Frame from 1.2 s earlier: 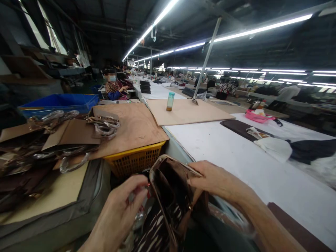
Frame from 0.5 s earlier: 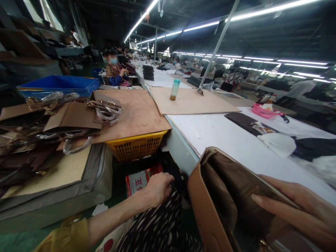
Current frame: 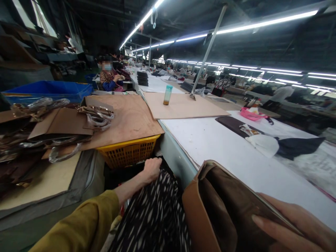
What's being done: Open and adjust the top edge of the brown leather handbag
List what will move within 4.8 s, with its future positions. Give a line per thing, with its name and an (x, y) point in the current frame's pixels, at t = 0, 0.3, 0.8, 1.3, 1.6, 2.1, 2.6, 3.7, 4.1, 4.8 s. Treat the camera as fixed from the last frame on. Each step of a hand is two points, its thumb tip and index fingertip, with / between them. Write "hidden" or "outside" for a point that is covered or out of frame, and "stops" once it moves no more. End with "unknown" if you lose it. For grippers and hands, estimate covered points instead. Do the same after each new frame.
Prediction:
brown leather handbag: (193, 208) (180, 210) (159, 211) (165, 212) (168, 207) (172, 204) (176, 205) stops
left hand: (158, 171)/(159, 168) (141, 175)/(143, 169) (145, 170)/(147, 172) (149, 189)/(162, 179) (140, 194)/(157, 177) (153, 175)/(159, 173) (150, 192)/(155, 200) (175, 192)/(172, 198) (173, 181)/(170, 188) (171, 174)/(171, 182)

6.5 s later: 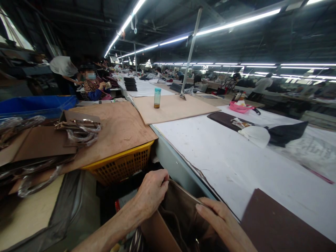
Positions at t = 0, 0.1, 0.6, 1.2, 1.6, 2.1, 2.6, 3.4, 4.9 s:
brown leather handbag: (176, 221) (176, 221) (177, 224) (178, 233) (176, 235) (170, 236) (170, 241) (186, 212) (161, 248)
left hand: (164, 184)/(166, 187) (164, 184)/(166, 187) (166, 182)/(173, 186) (168, 188)/(175, 192) (165, 192)/(174, 189) (165, 190)/(171, 194) (164, 196)/(174, 194) (141, 203)/(144, 204) (162, 214)/(167, 213)
right hand: (195, 203)/(199, 218) (195, 204)/(200, 219) (201, 213)/(195, 198) (194, 203)/(194, 213) (186, 197)/(188, 205) (176, 195)/(173, 195) (176, 196)/(171, 197) (188, 169)/(187, 174) (188, 217)/(190, 224)

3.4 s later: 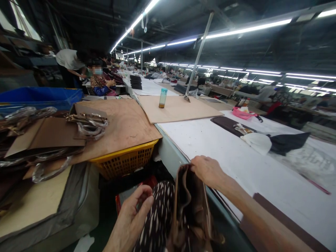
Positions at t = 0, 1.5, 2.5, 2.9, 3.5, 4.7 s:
brown leather handbag: (192, 209) (168, 239) (167, 243) (165, 245) (167, 247) (170, 236)
left hand: (152, 196)/(153, 197) (170, 208)/(174, 208) (178, 217)/(186, 210) (183, 213)/(187, 216) (180, 207)/(180, 212) (172, 199)/(173, 202)
right hand: (194, 169)/(193, 173) (193, 213)/(195, 220) (187, 217)/(185, 211) unknown

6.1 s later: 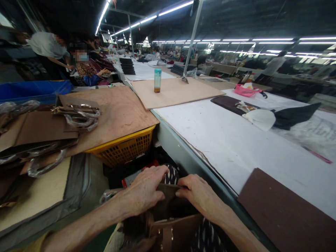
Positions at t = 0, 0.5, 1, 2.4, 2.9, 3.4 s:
brown leather handbag: (171, 218) (169, 219) (171, 221) (170, 223) (164, 223) (162, 221)
left hand: (159, 194)/(166, 182) (154, 192)/(160, 188) (160, 191)/(162, 196) (160, 188)/(160, 192) (147, 195)/(153, 181) (149, 192)/(153, 192)
right hand: (180, 194)/(182, 198) (182, 194)/(190, 198) (180, 194)/(187, 200) (177, 190)/(174, 193) (170, 192)/(177, 199) (170, 192)/(179, 200)

